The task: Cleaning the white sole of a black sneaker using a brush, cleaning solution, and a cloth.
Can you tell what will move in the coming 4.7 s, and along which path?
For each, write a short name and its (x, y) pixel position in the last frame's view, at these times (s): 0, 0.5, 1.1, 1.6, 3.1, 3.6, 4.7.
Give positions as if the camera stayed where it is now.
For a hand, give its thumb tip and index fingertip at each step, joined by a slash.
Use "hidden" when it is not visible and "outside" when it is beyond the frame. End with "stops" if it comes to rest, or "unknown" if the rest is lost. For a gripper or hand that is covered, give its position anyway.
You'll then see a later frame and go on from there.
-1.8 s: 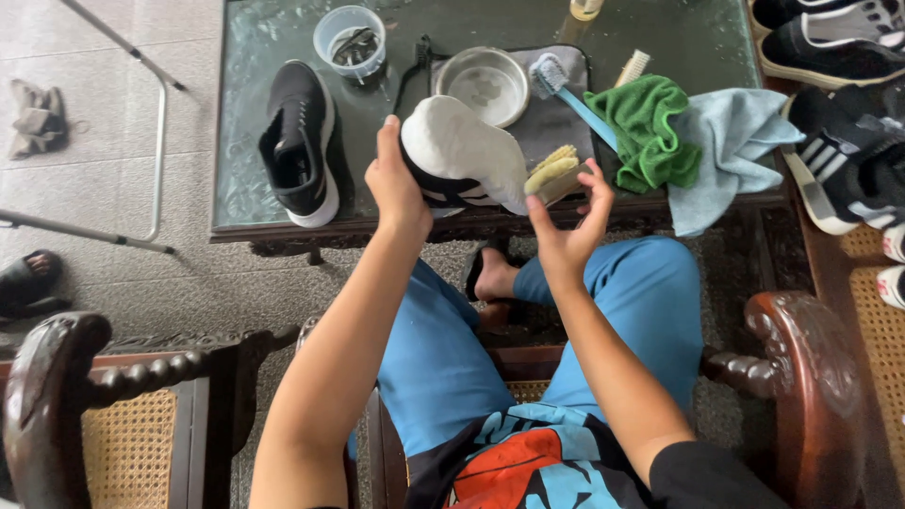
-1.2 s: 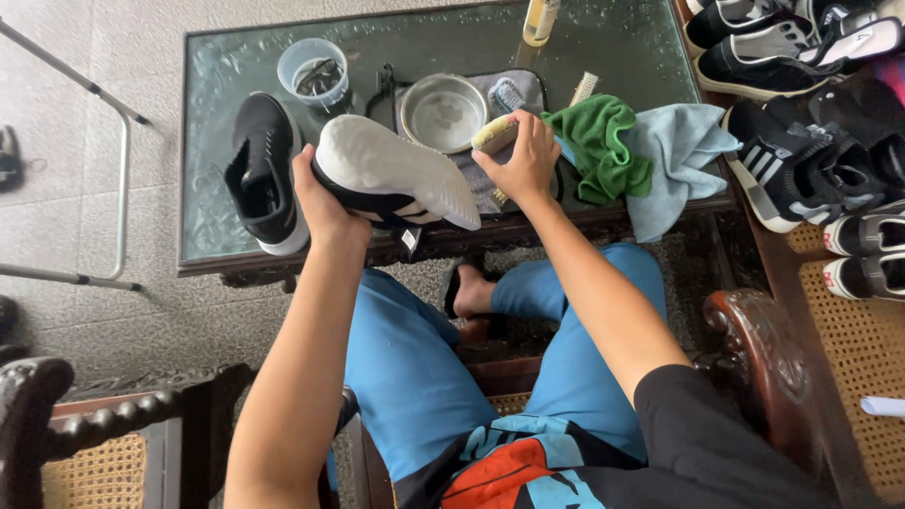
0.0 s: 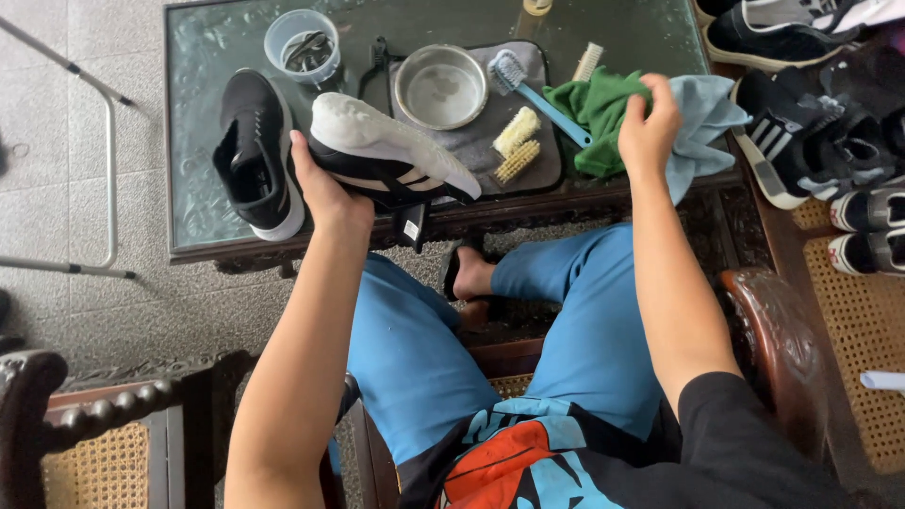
black sneaker with white sole and side stripes: (389, 156) (388, 154) (376, 142) (378, 150) (388, 146) (405, 144) (447, 173)
green microfiber cloth: (601, 116) (699, 123) (442, 183) (472, 203) (418, 110) (429, 157) (473, 191)
left hand: (294, 133)/(332, 120) (294, 128)/(332, 124) (304, 119)/(345, 135) (299, 128)/(340, 141) (349, 122)/(362, 180) (368, 123)/(388, 152) (431, 152)/(411, 184)
right hand: (643, 96)/(643, 79) (810, 158)/(867, 126) (416, 203)/(395, 174) (440, 214)/(426, 185) (383, 109)/(367, 95) (426, 98)/(407, 51) (501, 140)/(480, 88)

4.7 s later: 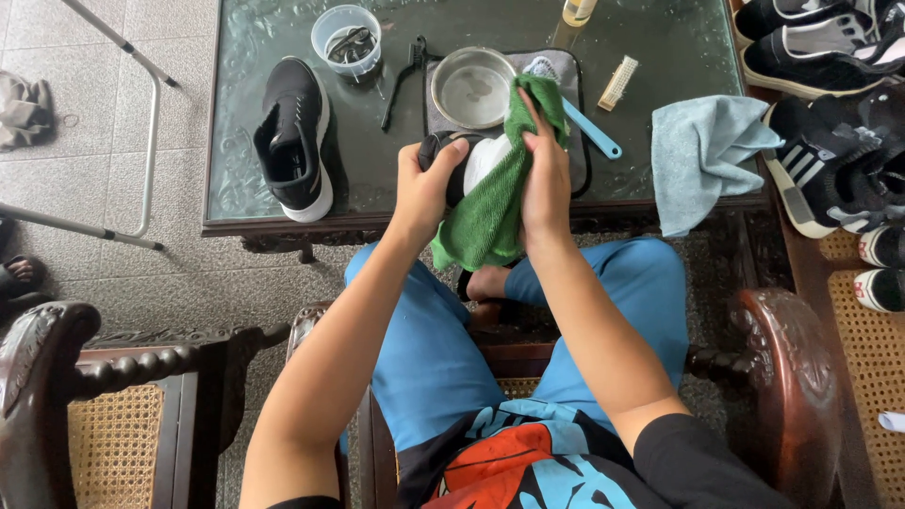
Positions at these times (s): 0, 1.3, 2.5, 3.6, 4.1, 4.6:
black sneaker with white sole and side stripes: (478, 167) (466, 187) (428, 182) (433, 180) (423, 178) (415, 182)
green microfiber cloth: (502, 184) (516, 174) (474, 192) (472, 232) (469, 247) (526, 190)
left hand: (464, 145)/(442, 174) (446, 143)/(417, 165) (393, 129)/(406, 146) (379, 122)/(384, 147) (351, 121)/(370, 134) (337, 120)/(365, 134)
right hand: (532, 138)/(517, 87) (546, 104)/(518, 100) (482, 251)/(469, 214) (490, 216)/(471, 188) (490, 244)/(479, 211) (535, 201)/(528, 185)

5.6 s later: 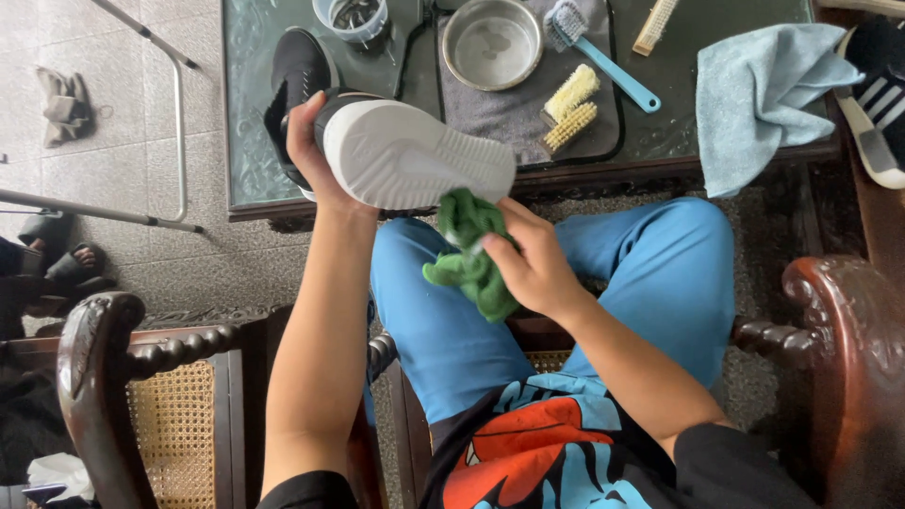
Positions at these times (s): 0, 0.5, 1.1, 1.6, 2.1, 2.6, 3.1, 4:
black sneaker with white sole and side stripes: (414, 156) (426, 142) (429, 141) (424, 137) (434, 135) (438, 162) (430, 147) (415, 127)
green microfiber cloth: (472, 252) (501, 206) (541, 226) (479, 240) (467, 244) (777, 85) (680, 99) (668, 103)
left hand: (320, 103)/(349, 109) (347, 99)/(374, 98) (324, 95)/(354, 97) (341, 94)/(365, 101) (350, 99)/(372, 103) (337, 97)/(367, 102) (335, 92)/(358, 103) (324, 103)/(341, 104)
right hand: (487, 235)/(479, 242) (501, 192)/(486, 187) (557, 199)/(548, 209) (512, 182)/(505, 188) (516, 207)/(499, 204) (856, 50)/(864, 24) (689, 99)/(730, 80) (550, 125)/(614, 52)

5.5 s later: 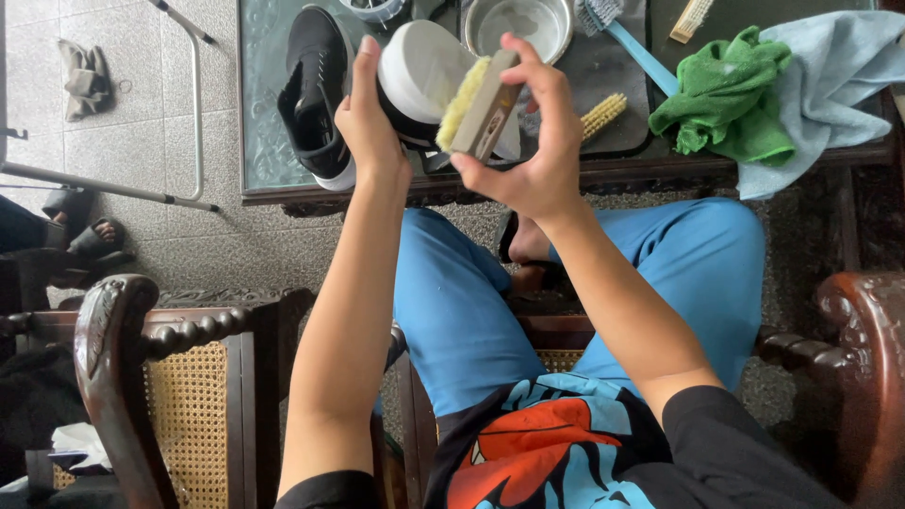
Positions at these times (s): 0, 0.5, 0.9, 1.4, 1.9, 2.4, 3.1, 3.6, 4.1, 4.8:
wooden block brush with pale yellow bristles: (479, 106) (465, 74) (485, 47) (466, 67) (459, 78) (463, 97) (440, 116) (440, 100) (448, 72) (463, 89)
left hand: (369, 46)/(390, 71) (380, 52)/(390, 81) (390, 51)/(392, 96) (384, 53)/(392, 94) (380, 52)/(386, 96) (379, 51)/(395, 87) (381, 55)/(382, 102) (383, 52)/(392, 99) (384, 57)/(382, 104) (397, 58)/(408, 99)
right hand: (460, 157)/(507, 82) (453, 140)/(520, 76) (468, 108)/(549, 61) (455, 128)/(533, 81) (456, 137)/(537, 88) (456, 150)/(537, 96) (451, 158)/(526, 94) (437, 161)/(524, 94) (456, 143)/(529, 80) (454, 149)/(545, 94)

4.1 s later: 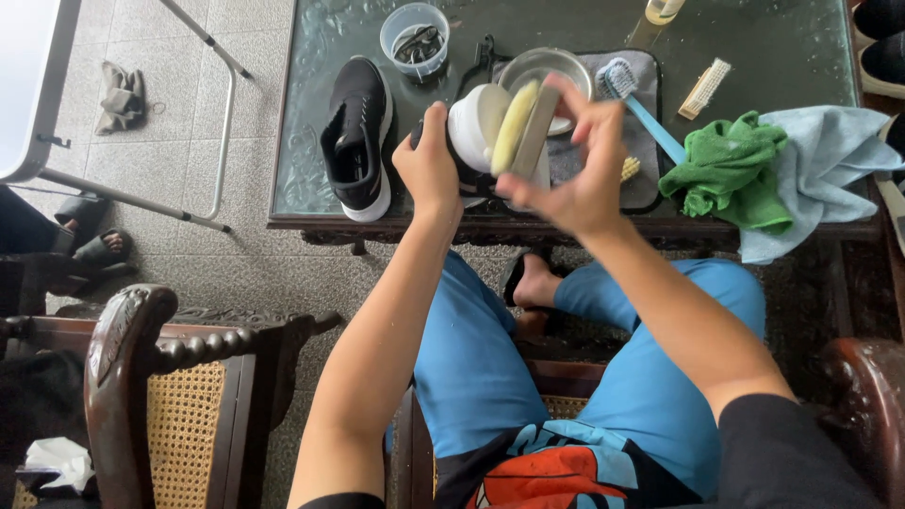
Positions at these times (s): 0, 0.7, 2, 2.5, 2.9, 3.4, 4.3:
black sneaker with white sole and side stripes: (481, 136) (485, 136) (485, 133) (488, 154) (489, 149) (487, 143) (489, 140)
wooden block brush with pale yellow bristles: (525, 130) (533, 144) (513, 145) (565, 123) (604, 147) (596, 149) (604, 155)
green microfiber cloth: (730, 170) (730, 170) (730, 170) (730, 170) (730, 170) (730, 170) (786, 158)
left hand: (440, 110)/(434, 149) (448, 111)/(452, 146) (445, 109)/(440, 150) (442, 109)/(434, 159) (435, 107)/(445, 134) (424, 101)/(426, 134) (427, 97)/(424, 133)
right hand: (503, 189)/(573, 142) (498, 194)/(584, 154) (494, 196)/(571, 147) (543, 171)/(619, 117) (574, 162)/(624, 134) (570, 174)/(617, 139) (844, 154)/(867, 143)

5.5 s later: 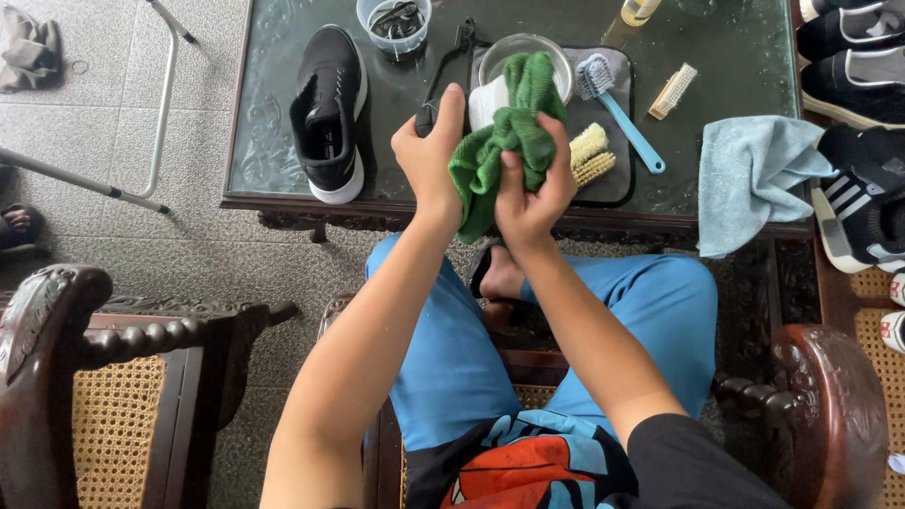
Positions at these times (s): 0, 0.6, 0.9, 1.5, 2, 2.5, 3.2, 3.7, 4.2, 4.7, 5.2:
black sneaker with white sole and side stripes: (488, 116) (479, 127) (473, 114) (470, 114) (469, 118) (476, 130) (474, 129) (487, 136) (488, 142) (494, 146) (500, 148)
green microfiber cloth: (509, 141) (520, 176) (539, 143) (549, 136) (558, 182) (550, 239) (565, 181) (735, 147) (730, 164) stops
left hand: (454, 90)/(439, 140) (427, 78)/(434, 125) (431, 72)/(437, 117) (428, 73)/(435, 111) (423, 76)/(432, 111) (420, 75)/(427, 110) (429, 84)/(434, 119) (427, 77)/(423, 109) (430, 80)/(439, 100) (439, 84)/(450, 108) (454, 85)/(447, 120)
right hand: (515, 152)/(541, 119) (540, 166)/(543, 138) (529, 133)/(517, 103) (536, 135)/(509, 107) (552, 153)/(542, 115) (534, 200)/(521, 164) (585, 126)/(586, 99) (769, 122)/(797, 102) (570, 197)/(635, 140) (520, 140)/(554, 103) (511, 198)/(560, 109)

